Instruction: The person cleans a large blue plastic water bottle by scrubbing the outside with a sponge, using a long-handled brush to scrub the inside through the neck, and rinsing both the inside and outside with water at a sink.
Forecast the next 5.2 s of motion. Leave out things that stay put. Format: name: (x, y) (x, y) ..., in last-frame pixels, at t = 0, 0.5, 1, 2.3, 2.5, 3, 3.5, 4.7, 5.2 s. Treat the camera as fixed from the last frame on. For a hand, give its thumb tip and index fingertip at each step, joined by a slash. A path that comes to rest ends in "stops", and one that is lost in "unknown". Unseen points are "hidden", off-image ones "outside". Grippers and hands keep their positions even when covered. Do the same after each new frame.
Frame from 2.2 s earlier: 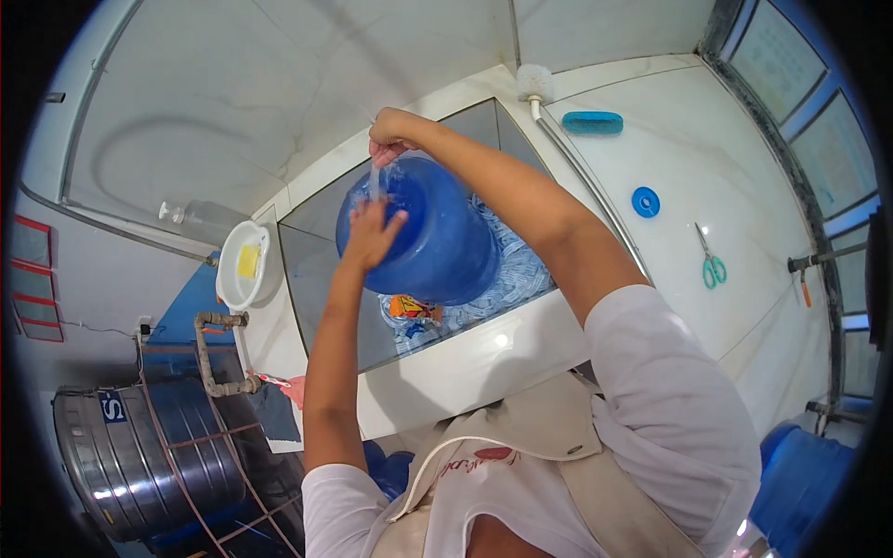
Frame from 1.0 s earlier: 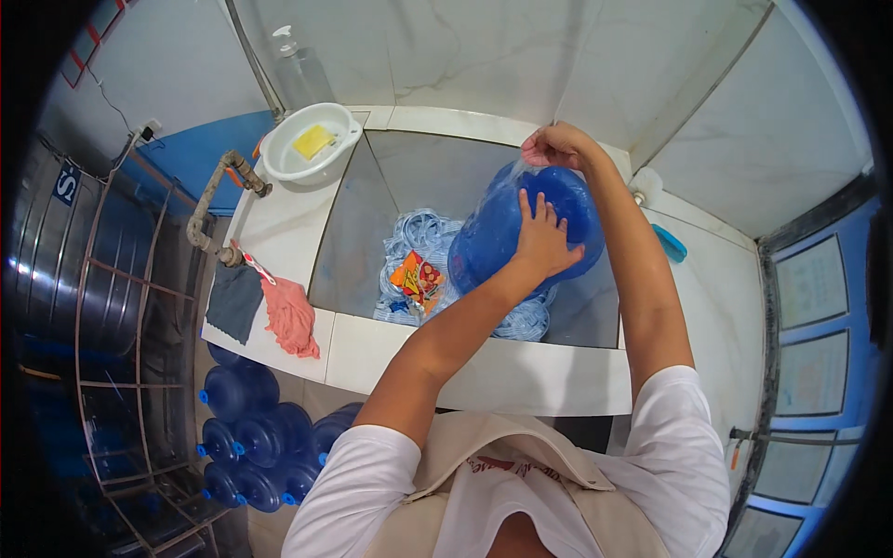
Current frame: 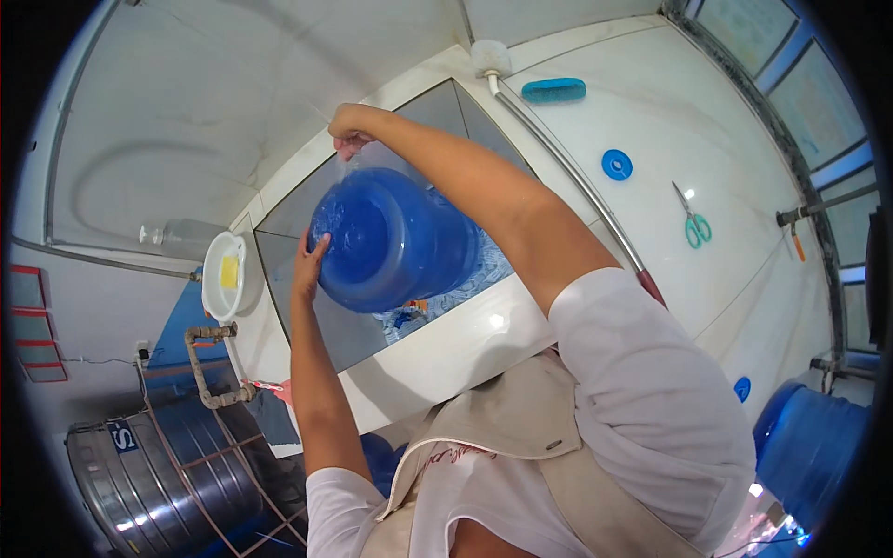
large blue plastic water bottle: (393, 240) (385, 224) (382, 217) (381, 235) (378, 259) (384, 270) (442, 228) (316, 215) (277, 201)
left hand: (325, 234)/(315, 227) (356, 187)/(336, 176) (356, 181)/(336, 176) (386, 171)/(357, 162) (315, 189)/(303, 198) (300, 226)/(315, 231) (326, 226)/(323, 224) (173, 244)/(229, 201) (250, 277)/(277, 260)
right hand: (336, 142)/(332, 150) (320, 151)/(317, 159) (325, 147)/(325, 159) (326, 145)/(323, 156) (315, 160)/(312, 169) (313, 144)/(311, 149) (463, 169)/(471, 135) (380, 30)/(403, 58) (362, 184)/(348, 202)

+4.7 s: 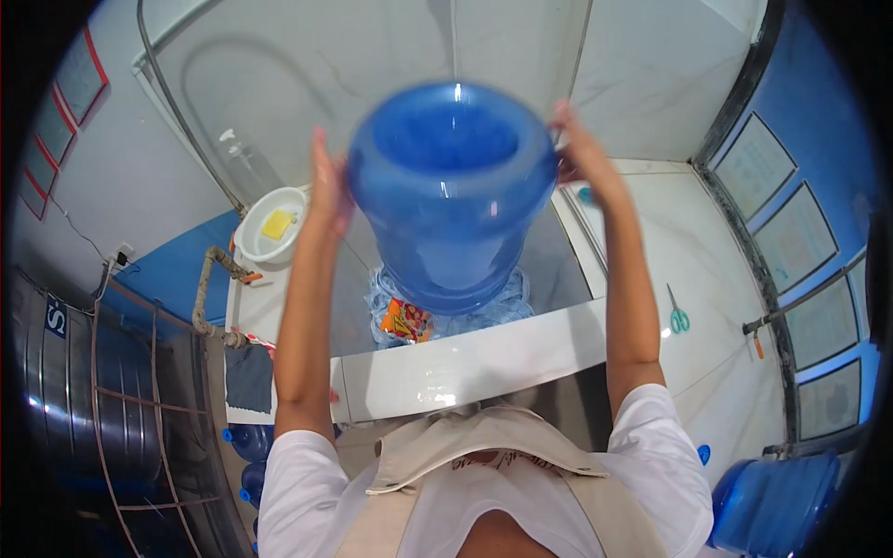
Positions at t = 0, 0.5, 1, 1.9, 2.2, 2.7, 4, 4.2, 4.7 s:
large blue plastic water bottle: (451, 195) (387, 180) (363, 113) (389, 119) (381, 125) (393, 124) (401, 227) (387, 237) (398, 266)
round blue bottle cap: (626, 259) (626, 259) (626, 259) (626, 259) (626, 259) (626, 259) (599, 203) (466, 182) (452, 186)
left hand: (317, 142)/(368, 150) (325, 226)/(352, 228) (290, 188)/(319, 189) (297, 200)/(321, 193) (299, 212)/(327, 201) (307, 236)/(323, 221) (327, 181)/(311, 175) (374, 225)/(342, 203) (439, 305)/(415, 261)
right hand: (567, 111)/(546, 132) (459, 203)/(438, 213) (447, 155)/(423, 171) (464, 167)/(437, 171) (476, 167)/(447, 169) (492, 160)/(461, 148) (602, 218)/(604, 210) (465, 182)/(461, 173) (451, 182)/(451, 175)

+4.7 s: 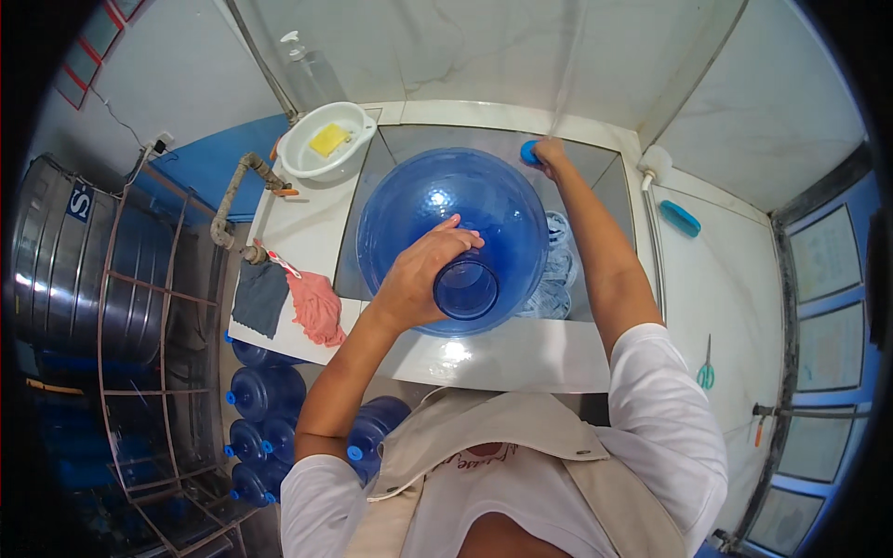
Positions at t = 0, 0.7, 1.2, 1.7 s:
large blue plastic water bottle: (453, 237) (446, 240) (443, 245) (435, 246)
round blue bottle cap: (532, 152) (530, 162) (531, 163) (515, 178)
left hand: (485, 292)/(476, 241) (479, 292)/(470, 246) (476, 311)/(468, 267) (438, 298)/(412, 245)
right hand: (530, 147)/(531, 138) (526, 162)/(524, 154) (534, 164)/(530, 157) (518, 182)/(524, 181)

